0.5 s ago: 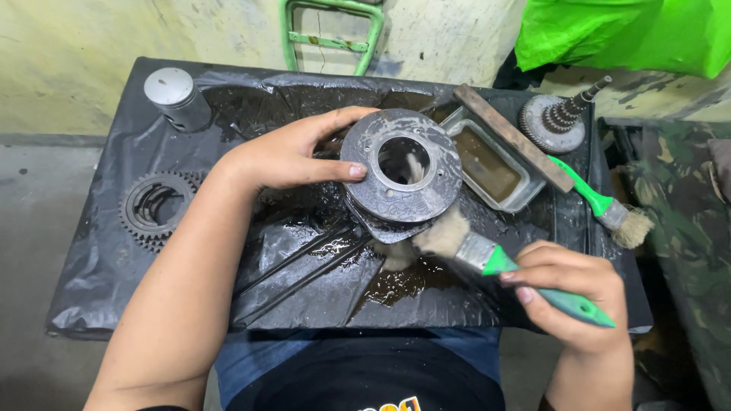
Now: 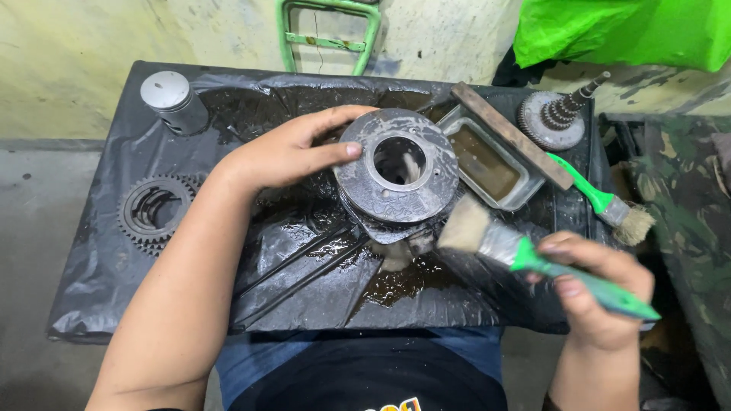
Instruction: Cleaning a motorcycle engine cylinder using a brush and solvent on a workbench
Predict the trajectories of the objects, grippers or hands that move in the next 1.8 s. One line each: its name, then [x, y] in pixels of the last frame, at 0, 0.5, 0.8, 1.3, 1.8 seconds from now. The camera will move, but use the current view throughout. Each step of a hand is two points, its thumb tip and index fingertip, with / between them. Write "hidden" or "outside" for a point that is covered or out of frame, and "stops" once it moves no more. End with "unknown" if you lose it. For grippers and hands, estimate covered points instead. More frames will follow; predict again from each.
paintbrush with green and grey handle: [541, 263] [470, 155] [417, 175] [422, 151] [438, 118]
left hand: [357, 151]/[380, 115] [346, 113]/[371, 118] [335, 97]/[367, 103] [340, 102]/[377, 109] [340, 102]/[378, 110]
right hand: [563, 287]/[556, 252] [474, 155]/[465, 150] [418, 182]/[403, 173] [421, 149]/[412, 153] [436, 111]/[433, 123]

